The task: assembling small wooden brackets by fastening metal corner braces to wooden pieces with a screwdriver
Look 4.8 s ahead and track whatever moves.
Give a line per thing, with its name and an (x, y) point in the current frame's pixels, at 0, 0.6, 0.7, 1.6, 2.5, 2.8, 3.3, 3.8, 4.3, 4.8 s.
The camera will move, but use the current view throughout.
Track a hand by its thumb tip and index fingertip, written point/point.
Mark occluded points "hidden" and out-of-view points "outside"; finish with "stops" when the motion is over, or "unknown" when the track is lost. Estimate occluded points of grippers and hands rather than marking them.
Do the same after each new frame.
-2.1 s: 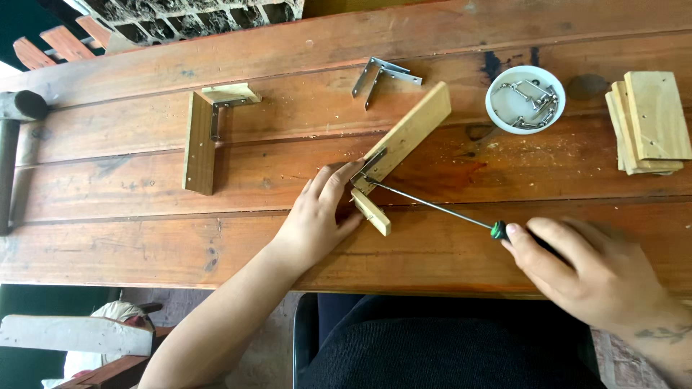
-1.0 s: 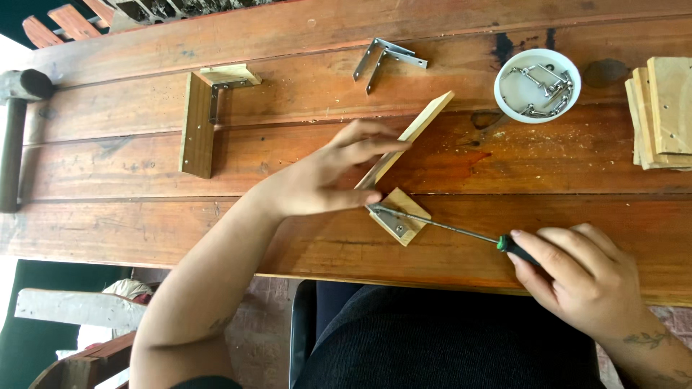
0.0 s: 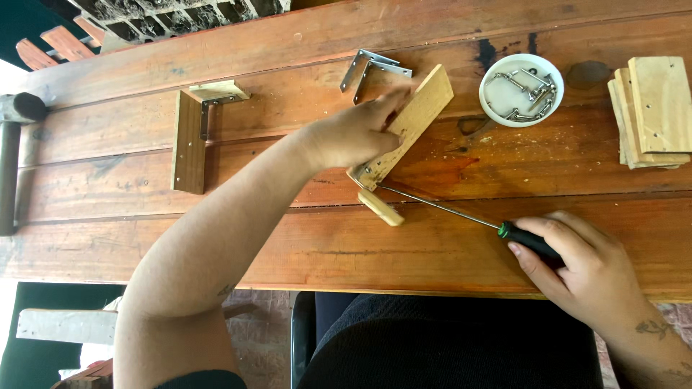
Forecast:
screwdriver with black and green handle: (492, 226) (493, 229) (496, 228) (465, 214) (452, 217) (451, 217) (454, 218) (453, 218) (452, 204) (439, 186)
wooden bracket (long board and small block joined by a metal brace): (402, 134) (376, 128) (353, 129) (302, 120) (310, 129) (305, 126) (301, 127) (301, 125) (292, 114) (286, 110)
left hand: (395, 141)/(417, 92) (373, 154)/(382, 106) (359, 156)/(354, 116) (335, 137)/(306, 76) (333, 149)/(321, 99) (333, 147)/(316, 96) (334, 147)/(315, 95) (335, 146)/(314, 93) (327, 137)/(305, 84) (317, 143)/(300, 81)
right hand: (514, 247)/(516, 225) (521, 250)/(519, 227) (523, 250)/(522, 226) (490, 228)/(488, 208) (476, 237)/(470, 208) (476, 236)/(471, 208) (479, 236)/(472, 211) (480, 239)/(469, 209) (476, 219)/(469, 183) (466, 191)/(457, 183)

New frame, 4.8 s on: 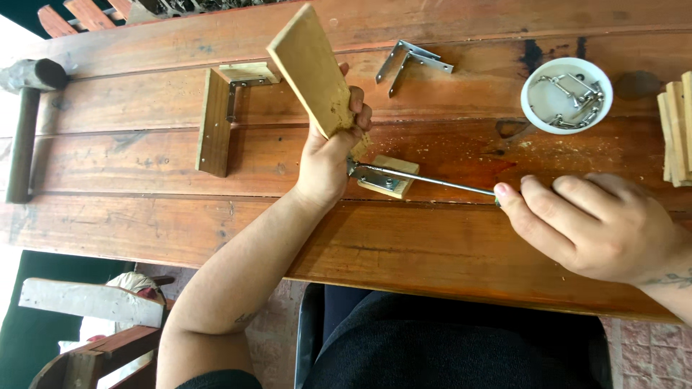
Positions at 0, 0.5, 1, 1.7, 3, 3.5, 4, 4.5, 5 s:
screwdriver with black and green handle: (482, 191) (482, 200) (483, 203) (481, 181) (486, 206) (489, 194) (479, 191) (474, 193) (463, 187)
wooden bracket (long board and small block joined by a metal brace): (325, 99) (330, 100) (328, 102) (332, 101) (342, 110) (331, 111) stops
left hand: (354, 136)/(343, 70) (358, 136)/(348, 73) (357, 136)/(345, 74) (362, 136)/(349, 74) (365, 149)/(362, 87) (358, 147)/(356, 100) (356, 112)/(353, 103) (347, 152)/(351, 112) (352, 148)/(347, 109)
right hand: (510, 199)/(504, 191) (505, 211)/(503, 195) (507, 228)/(507, 198) (543, 184)/(499, 176) (510, 220)/(492, 202) (528, 203)/(525, 192) (511, 202)/(498, 180) (548, 197)/(489, 199) (549, 190)/(473, 186)

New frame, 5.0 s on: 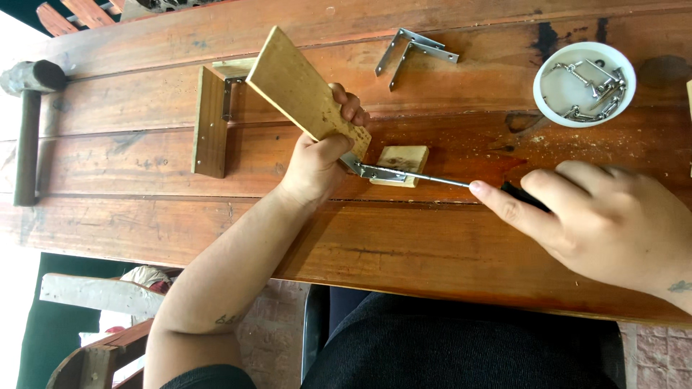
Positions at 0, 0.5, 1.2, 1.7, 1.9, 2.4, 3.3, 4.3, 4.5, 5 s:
screwdriver with black and green handle: (465, 185) (467, 187) (482, 190) (482, 199) (490, 198) (494, 182) (465, 186) (493, 173) (468, 174) (475, 188)
wooden bracket (long board and small block joined by a metal brace): (318, 108) (319, 108) (329, 110) (348, 116) (344, 117) (345, 110) (355, 113) (341, 106) (337, 107) (342, 111)
left hand: (347, 146)/(341, 106) (349, 147)/(343, 108) (357, 148)/(356, 110) (327, 132)/(370, 90) (331, 122)/(374, 109) (325, 83)/(355, 118) (340, 89)/(354, 129) (322, 79)/(356, 114) (318, 81)/(348, 122) (325, 86)/(350, 127)
right hand: (558, 188)/(475, 184) (518, 207)/(479, 184) (512, 211)/(481, 187) (505, 217)/(476, 193) (509, 226)/(488, 189) (540, 180)/(478, 184) (515, 201)/(480, 188) (537, 172)/(481, 179) (539, 167)/(474, 177) (516, 206)/(478, 188)

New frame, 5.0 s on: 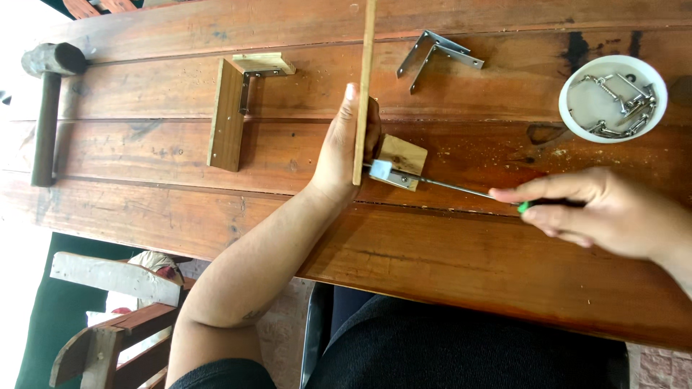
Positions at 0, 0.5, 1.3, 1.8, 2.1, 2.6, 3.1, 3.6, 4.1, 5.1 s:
screwdriver with black and green handle: (492, 198) (518, 165) (500, 199) (517, 179) (495, 182) (493, 197) (534, 196) (531, 178) stops
wooden bracket (long board and small block joined by a metal brace): (363, 112) (360, 112) (356, 115) (348, 116) (345, 115) (351, 121) (368, 122) (385, 114) (355, 117) (365, 124)
left hand: (349, 86)/(370, 129) (345, 83)/(368, 116) (341, 97)/(375, 132) (331, 86)/(343, 124) (326, 88)/(334, 133) (335, 91)/(355, 138) (353, 96)/(369, 143) (375, 110)/(384, 93) (357, 94)/(364, 112) (345, 92)/(359, 121)
right hand: (533, 220)/(495, 198) (541, 178)/(537, 148) (530, 215)/(501, 196) (549, 184)/(543, 169) (538, 181)/(508, 183) (527, 216)/(503, 191) (568, 205)/(525, 190) (554, 185)/(546, 158) (556, 194)/(546, 166) (551, 199)/(541, 167)

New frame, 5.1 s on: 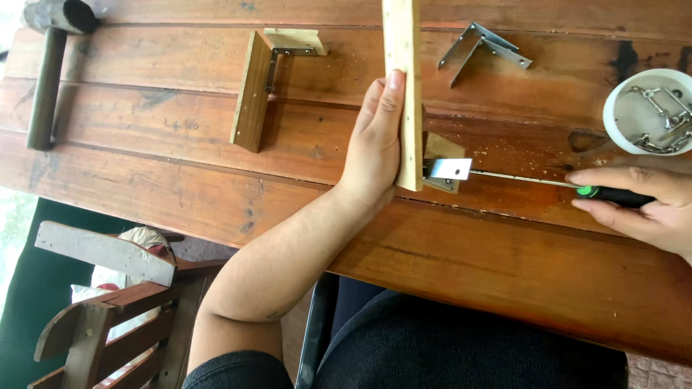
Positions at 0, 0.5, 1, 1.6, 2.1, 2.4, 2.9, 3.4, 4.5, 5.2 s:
screwdriver with black and green handle: (564, 185) (570, 172) (567, 196) (558, 210) (573, 175) (541, 195) (560, 193) (546, 193) (540, 199) (531, 210)
wooden bracket (long board and small block joined by a metal brace): (410, 112) (405, 112) (408, 108) (417, 113) (407, 110) (391, 105) (412, 109) (408, 101) (383, 112) (398, 127)
left hand: (393, 76)/(402, 108) (389, 73)/(403, 114) (398, 69)/(413, 117) (409, 76)/(419, 124) (399, 75)/(403, 114) (375, 64)/(392, 116) (403, 78)/(425, 82) (434, 102)/(432, 90) (390, 26)/(406, 53) (424, 38)/(439, 71)
right hand: (580, 207)/(575, 174) (587, 185)/(600, 154) (579, 207)/(593, 182) (581, 227)/(566, 213) (589, 182)/(603, 144) (555, 209)/(558, 180) (577, 211)/(576, 174) (575, 203)/(561, 180) (567, 213)/(552, 189) (553, 222)/(540, 198)

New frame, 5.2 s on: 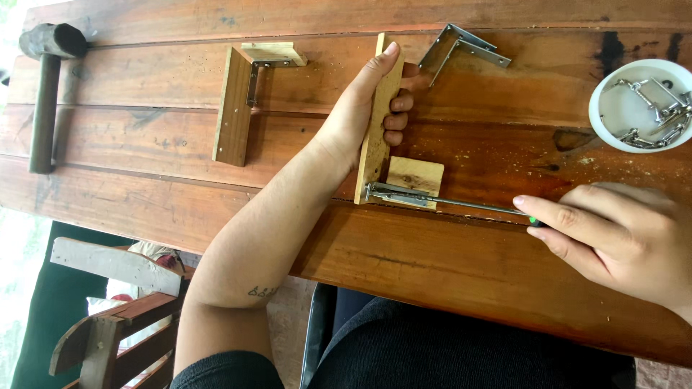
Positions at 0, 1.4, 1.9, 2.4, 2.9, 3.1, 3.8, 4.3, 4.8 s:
screwdriver with black and green handle: (512, 212) (487, 206) (497, 216) (494, 210) (488, 205) (489, 205) (503, 207) (523, 184) (518, 197)
wooden bracket (long board and small block joined by a metal brace): (375, 134) (366, 131) (369, 143) (352, 141) (348, 132) (346, 131) (346, 134) (356, 124) (359, 125)
left hand: (391, 45)/(414, 75) (379, 53)/(386, 74) (387, 64)/(394, 80) (332, 62)/(371, 68) (344, 69)/(356, 66) (342, 69)/(355, 62) (342, 74)/(357, 64) (346, 42)/(363, 67) (351, 44)/(367, 67)
right hand: (536, 223)/(520, 199) (570, 194)/(491, 204) (542, 236)/(505, 211) (575, 205)/(503, 209) (569, 209)/(498, 207) (566, 204)/(497, 205) (536, 223)/(502, 201) (548, 195)/(548, 162) (549, 195)/(534, 168)

